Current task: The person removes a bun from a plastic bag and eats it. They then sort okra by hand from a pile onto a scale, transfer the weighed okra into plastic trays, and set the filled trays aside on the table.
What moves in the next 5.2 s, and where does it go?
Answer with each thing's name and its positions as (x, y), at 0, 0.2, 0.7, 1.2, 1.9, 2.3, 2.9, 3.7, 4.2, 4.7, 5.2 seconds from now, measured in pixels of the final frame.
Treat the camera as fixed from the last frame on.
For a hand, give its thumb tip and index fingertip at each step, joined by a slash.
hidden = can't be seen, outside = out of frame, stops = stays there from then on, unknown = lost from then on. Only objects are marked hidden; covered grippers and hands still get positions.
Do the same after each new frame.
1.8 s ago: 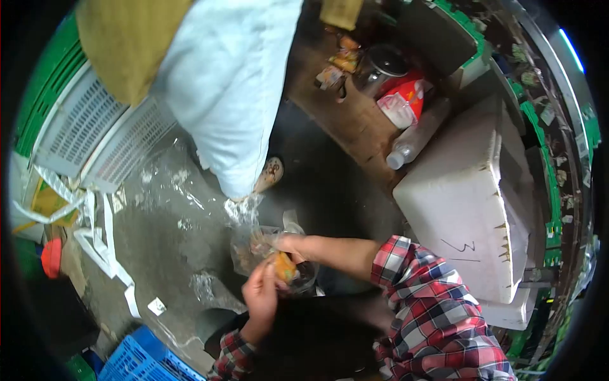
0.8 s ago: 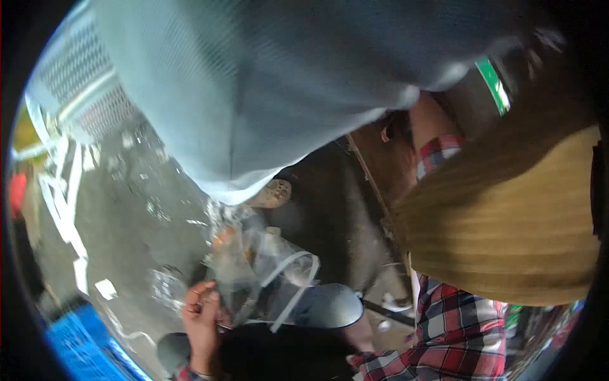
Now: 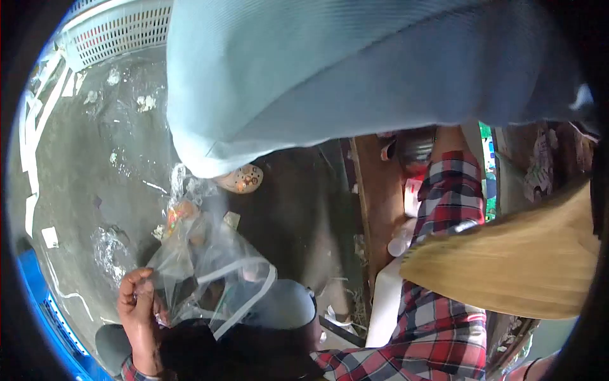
clear plastic bag: (205, 267) (212, 266) (204, 269) (241, 314) (196, 270) (187, 243) (196, 249) (199, 258) (232, 282) (209, 262) (219, 309)
bunch of wrapped buns: hidden hidden (293, 328) (246, 324) hidden hidden hidden hidden hidden hidden hidden
wrapped bun: hidden hidden hidden hidden hidden hidden hidden hidden (340, 278) (226, 247) hidden
golden bun: hidden hidden hidden hidden hidden hidden hidden hidden (351, 287) (302, 303) (276, 331)
clear printed bun wrapper: hidden hidden hidden hidden hidden hidden hidden hidden (352, 291) (303, 306) (278, 334)
left hand: (145, 282)/(148, 272) (153, 275)/(160, 259) (184, 278)/(201, 263) (241, 368)/(255, 349) (147, 281)/(158, 262) (139, 265)/(149, 254) (148, 258)/(161, 248) (153, 276)/(167, 266) (246, 288)/(235, 265) (166, 258)/(187, 243) outside/(264, 355)
right hand: (346, 218)/(338, 214) (401, 118)/(386, 116) (335, 342)/(306, 336) (208, 291)/(199, 270) (386, 109)/(383, 104) (361, 113)/(358, 113) (374, 108)/(370, 108) (412, 117)/(402, 107) (365, 261)/(339, 253) (297, 290)/(285, 272) (249, 316)/(229, 292)

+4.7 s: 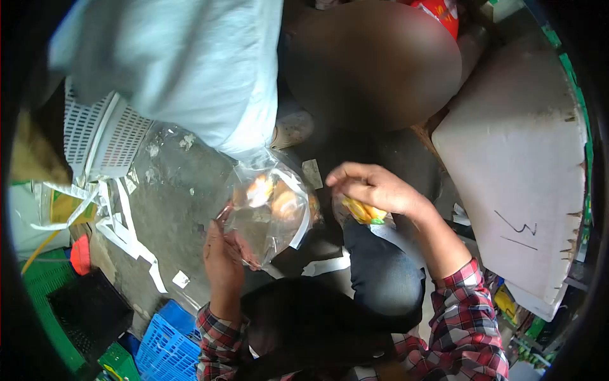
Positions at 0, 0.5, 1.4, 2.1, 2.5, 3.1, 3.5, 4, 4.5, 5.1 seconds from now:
clear plastic bag: (268, 211) (268, 245) outside outside outside hidden hidden hidden hidden hidden
golden bun: (364, 210) (337, 250) hidden (343, 268) outside hidden hidden hidden hidden hidden
clear printed bun wrapper: (366, 213) (340, 253) hidden (338, 265) outside hidden hidden hidden hidden hidden
left hand: (208, 222)/(232, 205) (273, 315)/(252, 268) outside (289, 73)/(276, 70) outside unknown
right hand: (348, 198)/(333, 185) (295, 242)/(276, 227) (362, 257)/(345, 263) (332, 238)/(322, 240) outside unknown

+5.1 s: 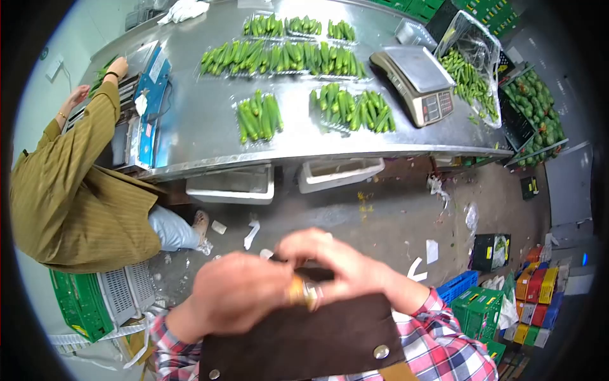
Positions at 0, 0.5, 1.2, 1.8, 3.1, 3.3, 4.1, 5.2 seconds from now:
golden bun: (299, 291) (412, 308) (411, 316) hidden (306, 205) (338, 170) hidden (438, 354)
clear printed bun wrapper: (305, 292) (405, 306) (408, 316) hidden (302, 205) (274, 219) hidden (332, 278)
left hand: (279, 297)/(290, 288) outside outside (416, 361)/(413, 352) (280, 178)/(284, 178) (257, 185)/(260, 188) outside/(433, 373) (410, 372)/(443, 378)
right hand: (305, 284)/(293, 257) (441, 325)/(447, 325) (444, 340)/(447, 338) (418, 365)/(422, 335) (322, 202)/(322, 189) (357, 172)/(351, 166) (496, 334)/(518, 303) (331, 266)/(315, 248)

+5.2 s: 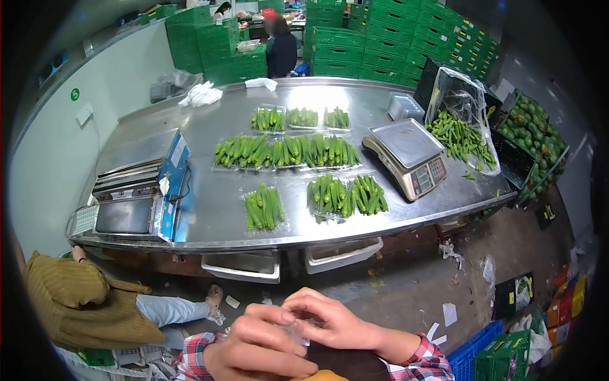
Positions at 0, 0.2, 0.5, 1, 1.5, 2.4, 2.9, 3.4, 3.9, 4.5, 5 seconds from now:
golden bun: (322, 376) (298, 274) (278, 229) (354, 223) (437, 209) (463, 172) (473, 175) (461, 180) (452, 189) (421, 211) (408, 217)
clear printed bun wrapper: (295, 333) (298, 325) (310, 322) (374, 302) (439, 279) (501, 240) hidden hidden hidden hidden hidden
clear plastic tray: (404, 104) (404, 104) (404, 104) (404, 104) (404, 104) (404, 104) (404, 104) (405, 104) (413, 100) (417, 147) (417, 147)
left hand: outside (291, 287)/(276, 268) (273, 240)/(264, 226) (347, 233)/(340, 218) (435, 216)/(431, 206) (461, 177)/(458, 174) (473, 178)/(467, 178) (465, 185)/(459, 184) (456, 193)/(444, 192) (421, 216)/(411, 220) (402, 222)/(391, 230)
right hand: (295, 325)/(282, 311) (300, 322)/(290, 304) (314, 322)/(306, 307) (378, 301)/(373, 288) (441, 281)/(436, 269) (502, 238)/(500, 238) (488, 168)/(485, 171) (417, 115)/(413, 110) (425, 105)/(426, 103) (452, 168)/(448, 161) (454, 196)/(450, 194)

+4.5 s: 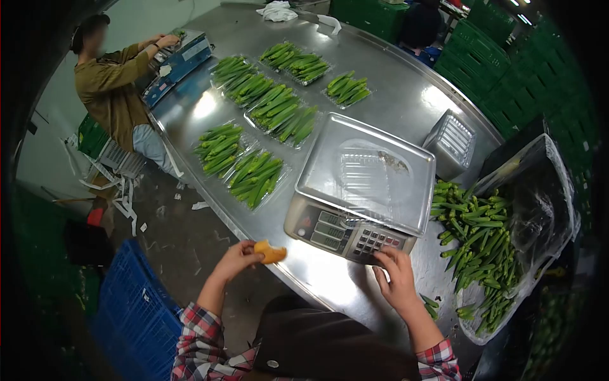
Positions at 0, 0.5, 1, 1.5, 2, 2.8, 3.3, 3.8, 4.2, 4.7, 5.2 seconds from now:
digital weighing scale: (362, 189) (362, 189) (368, 193) (357, 201) (356, 192) stops
handful of okra: hidden hidden hidden hidden hidden (440, 259) (440, 259) (441, 256) (435, 262) (447, 236) (355, 178)
single okra pod: hidden hidden hidden hidden hidden (414, 225) (421, 217) (401, 249) stops
left hand: (263, 256)/(260, 247) (256, 238)/(246, 232) (288, 167)/(297, 172) (266, 174)/(276, 175) (347, 253)/(342, 228) (389, 285)/(391, 275) (420, 236)/(429, 218) (423, 271)/(420, 262) (433, 256)/(433, 258) (447, 236)/(443, 231) (355, 159)/(339, 156)
right hand: (376, 269)/(378, 255) (350, 300)/(351, 292) (403, 249)/(410, 239) (431, 248)/(432, 240) (425, 201)/(423, 199) (420, 238)/(427, 223) (416, 273)/(418, 267) (451, 256)/(458, 248) (434, 277)/(447, 252) (447, 263)/(460, 222) (348, 173)/(365, 160)

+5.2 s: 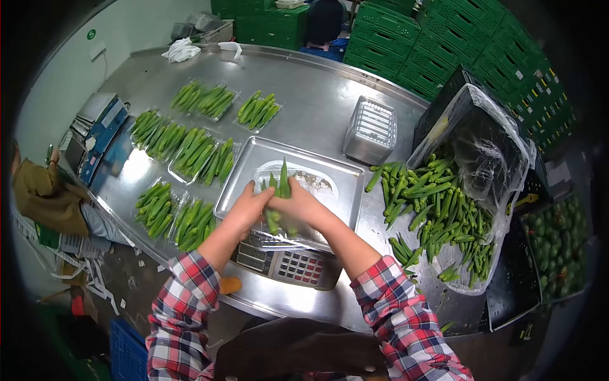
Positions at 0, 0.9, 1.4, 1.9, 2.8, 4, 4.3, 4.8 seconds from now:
handful of okra: (279, 202) (303, 203) (309, 209) (319, 208) (307, 208) stops
handful of okra: hidden (405, 245) (408, 251) (395, 248) (311, 190) stops
single okra pod: (355, 247) (355, 247) (355, 247) (355, 247) (355, 247) (354, 245) (365, 247) (335, 182)
left hand: (270, 186)/(259, 186) (255, 203)/(259, 187) (276, 201)/(299, 194) (311, 221)/(321, 186) (222, 214)/(219, 197) (329, 227)/(337, 207) (288, 197)/(288, 175) (270, 203)/(264, 190)
right hand: (269, 202)/(285, 181) (336, 190)/(329, 170) (420, 262)/(423, 252) (398, 263)/(408, 243) (338, 199)/(344, 173) (358, 258)/(366, 256) (375, 256)/(376, 256) (358, 184)/(357, 183)

